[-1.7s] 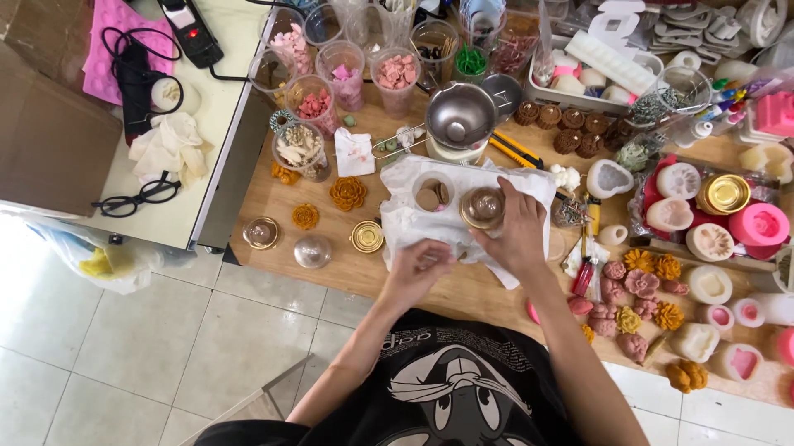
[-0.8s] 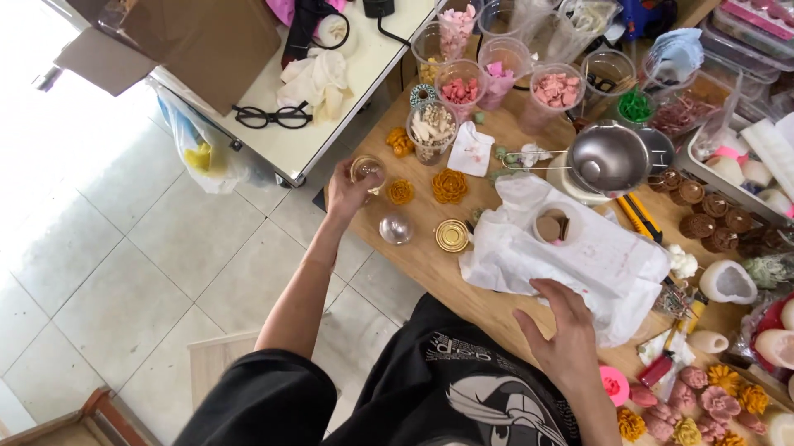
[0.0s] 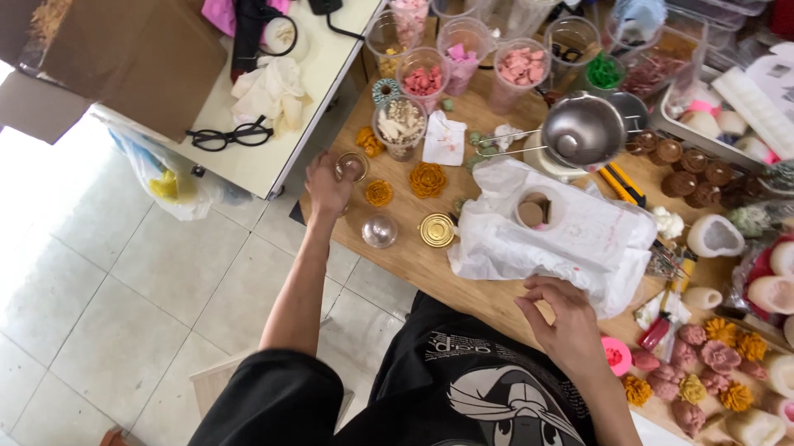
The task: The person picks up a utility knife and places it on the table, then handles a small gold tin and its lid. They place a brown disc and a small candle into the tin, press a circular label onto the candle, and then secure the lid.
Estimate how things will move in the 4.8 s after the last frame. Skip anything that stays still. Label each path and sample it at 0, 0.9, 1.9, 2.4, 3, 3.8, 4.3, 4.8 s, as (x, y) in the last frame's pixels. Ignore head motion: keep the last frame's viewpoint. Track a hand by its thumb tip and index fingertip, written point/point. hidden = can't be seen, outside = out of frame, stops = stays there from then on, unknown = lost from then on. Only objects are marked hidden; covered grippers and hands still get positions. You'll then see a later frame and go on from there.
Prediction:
small gold tin base: (437, 229) (483, 222) (595, 220) (588, 220) stops
small brown textured candle: (679, 185) (679, 185) (679, 185) (679, 185) (670, 183) (595, 222) stops
stack of clear dome lids: (378, 230) (378, 230) (378, 230) (378, 230) (378, 230) (378, 230) (371, 226) (408, 222)
left hand: (354, 168)/(338, 154) (490, 248)/(475, 192) (576, 243)/(603, 197) (594, 240)/(608, 204) (575, 224)/(581, 200) (526, 242)/(525, 222) (388, 235)/(365, 215) (421, 238)/(407, 212)
right hand: (521, 302)/(532, 292) (574, 299)/(578, 290) (687, 288)/(667, 284) (684, 208)/(702, 200) (650, 186)/(686, 179) (583, 242)/(601, 205) (612, 253)/(615, 259) (519, 264)/(520, 252)

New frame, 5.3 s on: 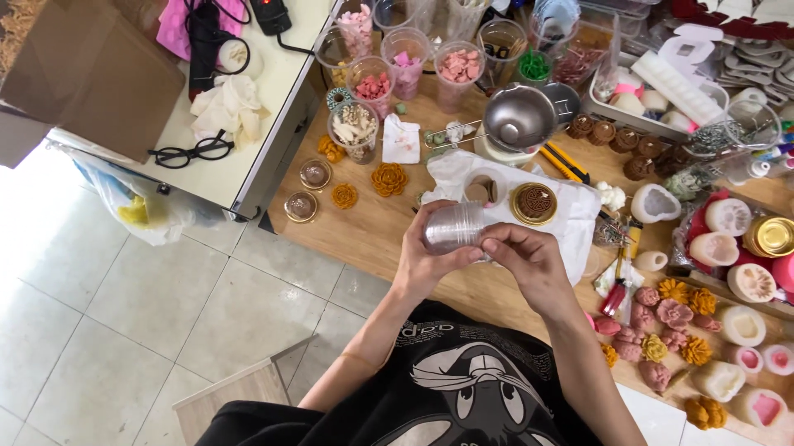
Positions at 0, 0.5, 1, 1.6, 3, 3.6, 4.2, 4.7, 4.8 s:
stack of clear dome lids: (453, 228) (458, 230) (427, 222) (368, 227) stops
single clear dome lid: hidden hidden (486, 230) (572, 222) (506, 275) stops
left hand: (476, 253)/(456, 205) (489, 253)/(458, 207) (456, 234)/(428, 200) (383, 239)/(355, 205) (490, 201)/(486, 183) (547, 198)/(535, 191) (530, 205)/(526, 175) (524, 209)/(527, 184) (527, 202)/(530, 182)
right hand: (488, 243)/(481, 243) (495, 243)/(485, 247) (513, 235)/(503, 240) (616, 234)/(605, 234) (498, 293)/(519, 264) (574, 216)/(569, 202) (543, 196)/(541, 180) (540, 184)/(546, 188) (539, 182)/(545, 186)

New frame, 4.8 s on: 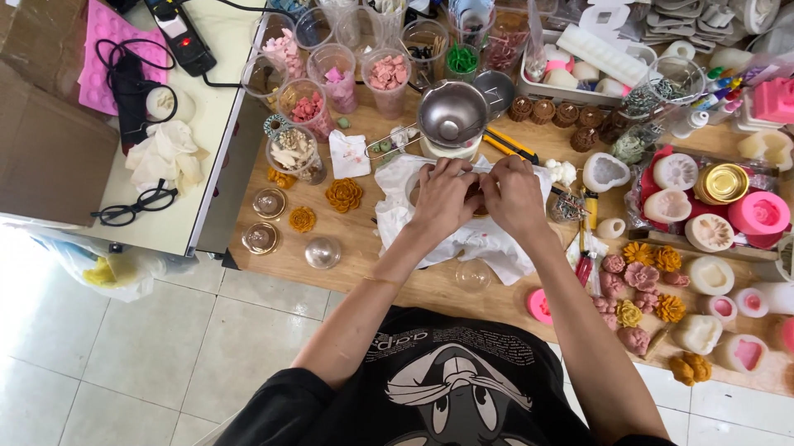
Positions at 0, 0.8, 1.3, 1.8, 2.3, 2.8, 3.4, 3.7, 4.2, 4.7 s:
round brown paper label: hidden hidden hidden hidden hidden (437, 191) (539, 173) (520, 197) (498, 196) (497, 192)
left hand: (477, 200)/(476, 180) (482, 195)/(480, 187) (484, 189)/(485, 185) (442, 171)/(448, 163) (440, 198)/(437, 184) (438, 179)/(433, 180) (479, 192)/(479, 178) (491, 195)/(493, 192) (490, 191)/(488, 187) (487, 191)/(484, 188)
right hand: (484, 178)/(491, 181) (496, 186)/(497, 180) (500, 185)/(498, 182) (498, 185)/(500, 182) (488, 185)/(489, 177) (467, 191)/(475, 174) (546, 177)/(544, 173) (529, 197)/(525, 197) (505, 197)/(504, 192) (507, 194)/(506, 187)

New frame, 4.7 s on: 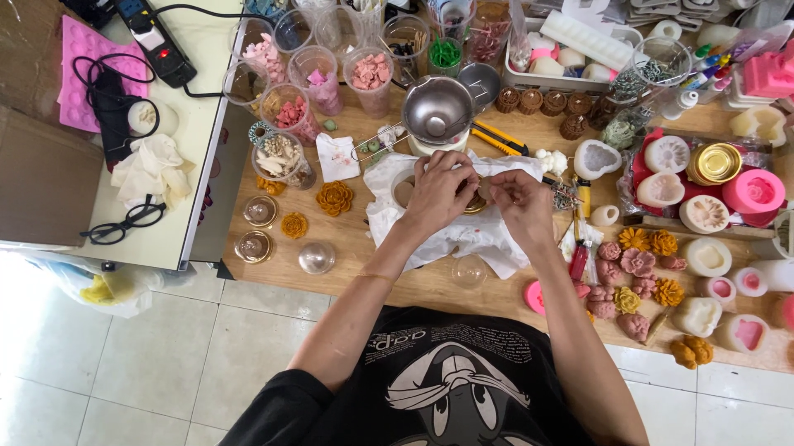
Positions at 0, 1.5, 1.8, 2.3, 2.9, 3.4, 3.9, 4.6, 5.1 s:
round brown paper label: (484, 188) (464, 178) (464, 183) (472, 185) (474, 184) (470, 186) (473, 184) hidden hidden
left hand: (474, 187)/(471, 184) (467, 195)/(464, 166) (469, 203)/(465, 166) (466, 197)/(465, 193) (467, 187)/(468, 183) (466, 186)/(467, 181) (466, 187)/(465, 183) (454, 190)/(467, 173) (455, 193)/(468, 177)
right hand: (494, 189)/(493, 183) (479, 185)/(478, 178) (480, 187)/(482, 182) (484, 184)/(487, 182) (487, 191)/(481, 178) (479, 188)/(477, 182) (490, 182)/(480, 172) (482, 194)/(474, 187) (482, 194)/(473, 187)

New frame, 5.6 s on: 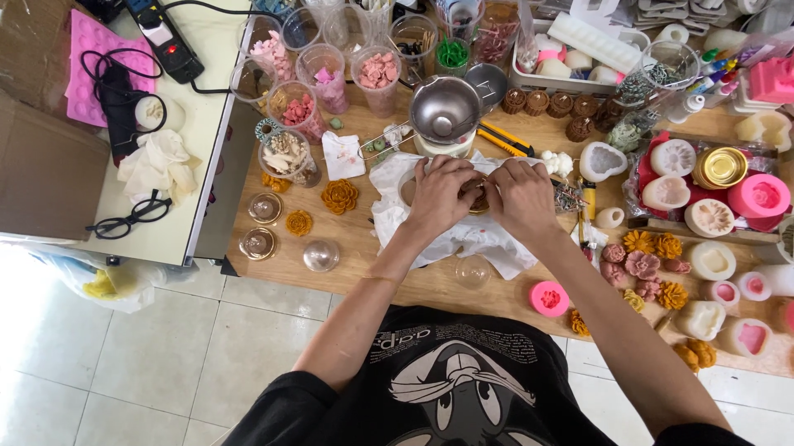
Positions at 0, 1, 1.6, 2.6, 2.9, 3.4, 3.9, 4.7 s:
round brown paper label: (474, 187) (477, 191) (474, 188) hidden hidden (477, 190) (486, 198) (486, 198)
left hand: (472, 192)/(479, 179) (471, 198)/(471, 186) (472, 204)/(466, 188) (472, 191)/(474, 188) (471, 189)/(475, 184) (472, 205)/(480, 175) (468, 202)/(464, 181) (432, 208)/(428, 190)
right hand: (491, 185)/(497, 182) (494, 186)/(491, 175) (481, 186)/(490, 191) (490, 188)/(494, 189) (488, 193)/(490, 190) (491, 192)/(488, 181) (582, 210)/(562, 236) outside/(726, 307)

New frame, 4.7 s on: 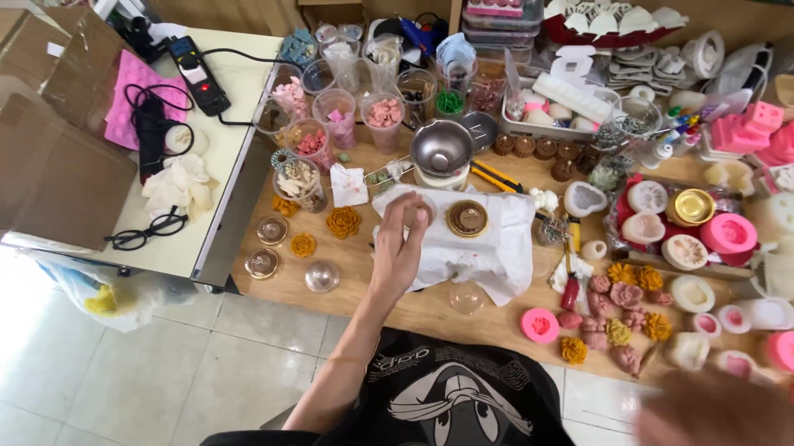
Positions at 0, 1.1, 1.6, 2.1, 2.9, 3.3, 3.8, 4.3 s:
single clear dome lid: (466, 297) (466, 297) (466, 297) (466, 297) (466, 297) (466, 297) (456, 277) (480, 258)
left hand: (423, 211)/(419, 196) (416, 232)/(416, 233) (416, 232)/(414, 235) (422, 236)/(419, 234) (575, 298)/(555, 260) (486, 227)/(499, 231) (382, 250)/(383, 231) (408, 258)/(409, 245)
right hand: (754, 289)/(663, 263) outside outside outside (672, 423)/(605, 408) (563, 371)/(562, 368) (453, 298)/(461, 257) (473, 276)/(484, 238)

